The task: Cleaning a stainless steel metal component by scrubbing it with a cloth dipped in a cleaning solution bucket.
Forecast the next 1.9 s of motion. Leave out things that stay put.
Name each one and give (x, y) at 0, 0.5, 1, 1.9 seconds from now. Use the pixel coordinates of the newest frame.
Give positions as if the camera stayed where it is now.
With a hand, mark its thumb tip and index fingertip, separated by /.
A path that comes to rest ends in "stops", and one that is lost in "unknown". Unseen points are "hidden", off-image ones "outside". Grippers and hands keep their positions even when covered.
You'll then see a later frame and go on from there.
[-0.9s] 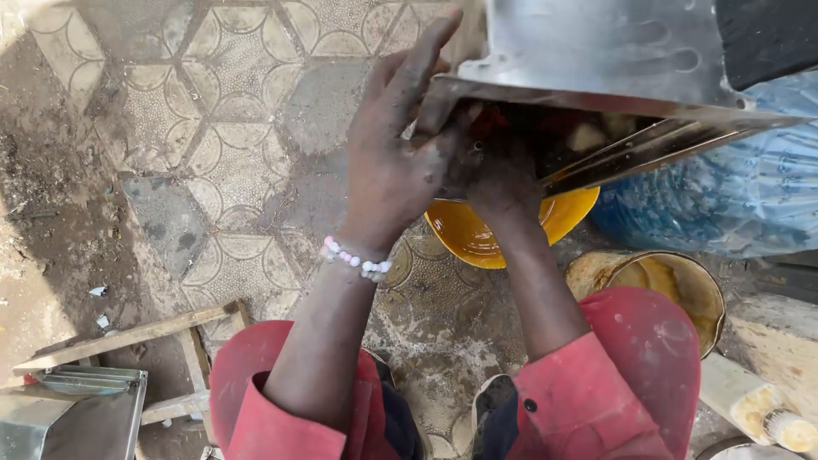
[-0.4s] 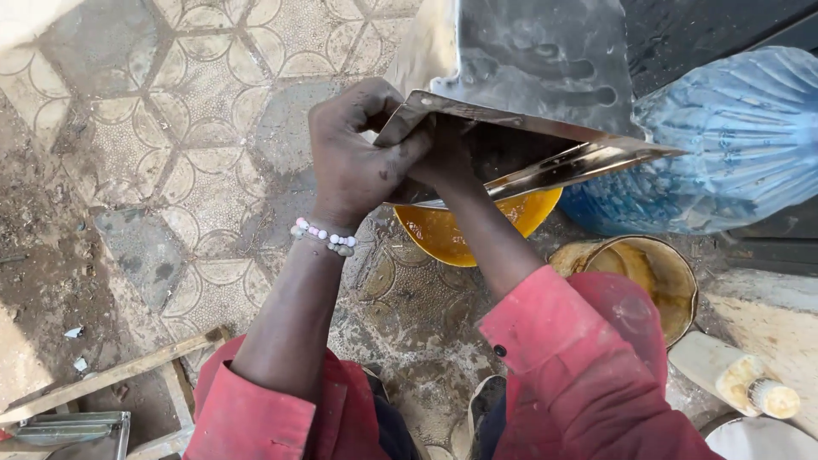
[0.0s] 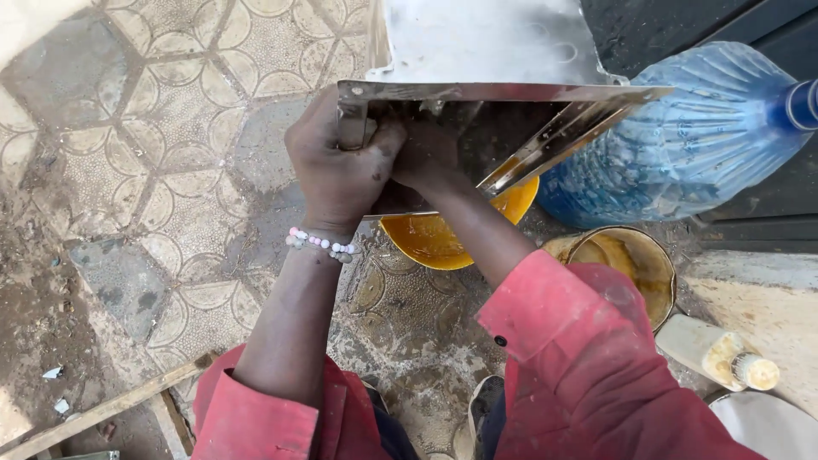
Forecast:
stainless steel box-shaped component: (486, 97) (484, 77) (514, 115) (461, 85)
red cleaning cloth: (435, 122) (435, 119) (420, 138) (391, 176)
left hand: (381, 118)/(343, 147) (384, 105)/(377, 104) (454, 119)/(391, 137) (371, 74)/(359, 106)
right hand: (380, 140)/(387, 136) (410, 150)/(428, 155) (385, 159)/(384, 154) (391, 189)/(383, 195)

